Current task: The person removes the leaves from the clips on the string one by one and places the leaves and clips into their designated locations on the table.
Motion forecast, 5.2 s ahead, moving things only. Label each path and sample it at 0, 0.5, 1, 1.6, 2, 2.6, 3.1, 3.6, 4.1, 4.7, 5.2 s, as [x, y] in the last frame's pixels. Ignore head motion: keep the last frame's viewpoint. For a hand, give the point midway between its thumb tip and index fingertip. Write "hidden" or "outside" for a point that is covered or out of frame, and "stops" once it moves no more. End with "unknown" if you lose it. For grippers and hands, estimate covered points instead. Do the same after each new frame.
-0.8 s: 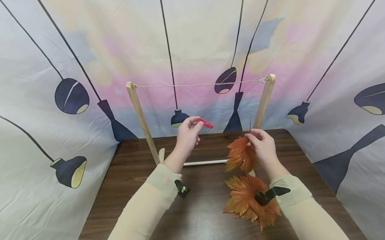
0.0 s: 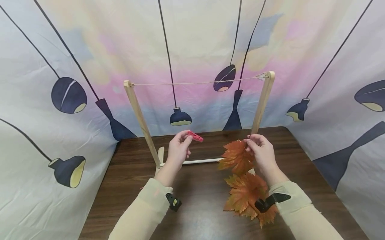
red clothespin: [196, 137] [190, 145] [184, 152] [166, 161] [159, 167] [147, 176] [144, 179] [145, 181] stops
orange maple leaf: [237, 157] [237, 162] [236, 168] [234, 177] [234, 180] [234, 183] [235, 184] stops
left hand: [187, 134] [181, 141] [175, 150] [157, 161] [150, 167] [137, 176] [134, 180] [135, 181] [135, 183] stops
right hand: [243, 139] [247, 146] [249, 154] [246, 162] [246, 164] [245, 166] [247, 167] [246, 168] [248, 169] [248, 171] [249, 173]

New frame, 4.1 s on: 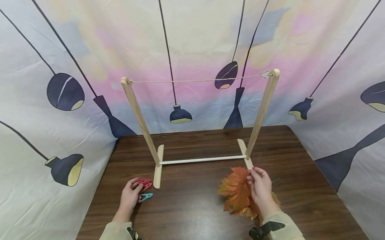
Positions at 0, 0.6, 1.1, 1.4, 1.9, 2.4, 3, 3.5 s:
right hand: [249, 170] [249, 171] [250, 173] [252, 174] [255, 174] [252, 180] [254, 180] [266, 177]

